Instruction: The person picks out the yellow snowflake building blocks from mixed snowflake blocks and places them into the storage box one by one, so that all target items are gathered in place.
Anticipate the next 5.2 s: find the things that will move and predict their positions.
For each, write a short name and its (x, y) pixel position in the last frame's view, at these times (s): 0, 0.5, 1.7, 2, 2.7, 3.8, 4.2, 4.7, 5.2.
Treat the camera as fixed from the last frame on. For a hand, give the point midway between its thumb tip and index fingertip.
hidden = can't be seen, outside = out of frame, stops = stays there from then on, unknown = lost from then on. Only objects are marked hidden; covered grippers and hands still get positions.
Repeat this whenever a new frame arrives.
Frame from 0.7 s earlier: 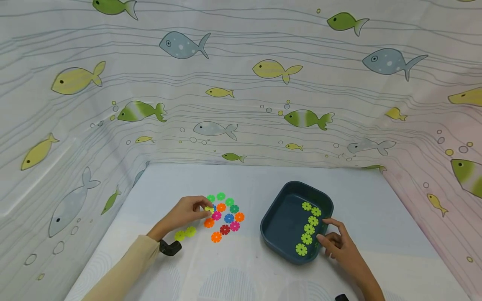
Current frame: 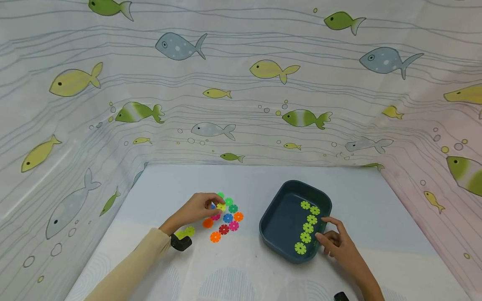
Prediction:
yellow snowflake block: (221, 207) (229, 205) (246, 202) (249, 201) (261, 201) (284, 208) (289, 209) (296, 210) (300, 212)
left hand: (218, 210) (227, 208) (242, 204) (247, 202) (258, 201) (282, 210) (288, 212) (294, 212) (299, 215)

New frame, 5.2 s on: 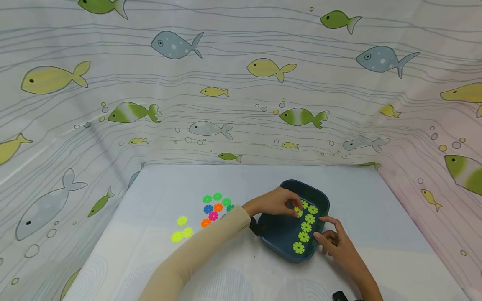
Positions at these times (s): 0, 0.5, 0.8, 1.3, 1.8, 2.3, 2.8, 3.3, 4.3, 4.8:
left hand: (297, 214) (301, 214) (300, 214) (299, 217) (299, 217) (301, 216) (301, 212) (294, 211) (262, 210) (242, 215)

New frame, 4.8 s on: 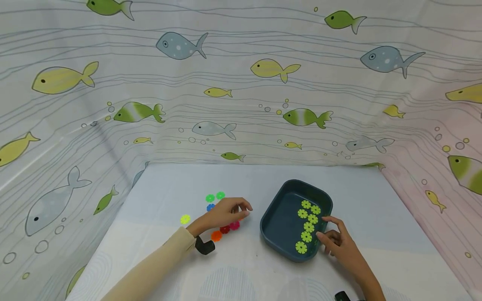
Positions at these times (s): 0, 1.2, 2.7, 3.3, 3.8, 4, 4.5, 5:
yellow snowflake block: (180, 235) (180, 235) (180, 235) (180, 235) (178, 230) (181, 228) (192, 221) (202, 218)
left hand: (245, 213) (196, 220) (177, 237) (176, 237) (177, 233) (179, 232) (189, 222) (200, 221)

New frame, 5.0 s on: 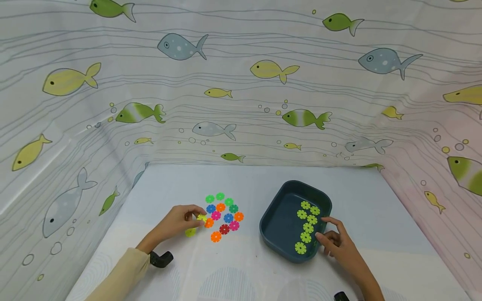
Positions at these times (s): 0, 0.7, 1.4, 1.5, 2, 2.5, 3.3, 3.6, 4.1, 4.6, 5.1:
yellow snowflake block: (202, 218) (215, 213) (224, 214) (226, 213) (235, 210) (254, 208) (278, 208) (284, 209) (292, 211) (299, 214) (302, 217)
left hand: (200, 221) (212, 216) (221, 216) (223, 216) (233, 214) (252, 209) (276, 211) (282, 211) (291, 212) (297, 217) (300, 220)

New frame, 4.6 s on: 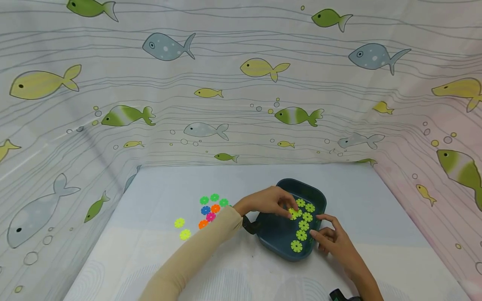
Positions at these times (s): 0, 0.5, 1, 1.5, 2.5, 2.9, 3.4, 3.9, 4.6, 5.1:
left hand: (291, 216) (294, 219) (295, 222) (294, 222) (293, 223) (295, 221) (292, 218) (285, 219) (275, 218) (267, 218)

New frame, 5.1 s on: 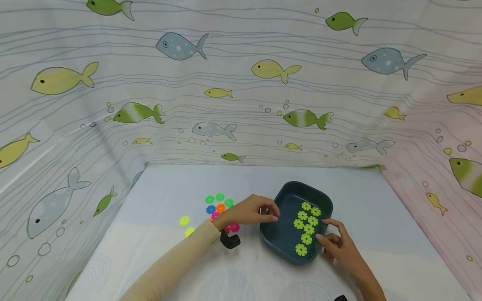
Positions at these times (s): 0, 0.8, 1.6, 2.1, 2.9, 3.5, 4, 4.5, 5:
left hand: (273, 220) (260, 222) (238, 223) (216, 223) (187, 225) (181, 222) (179, 222) (182, 221) (186, 217)

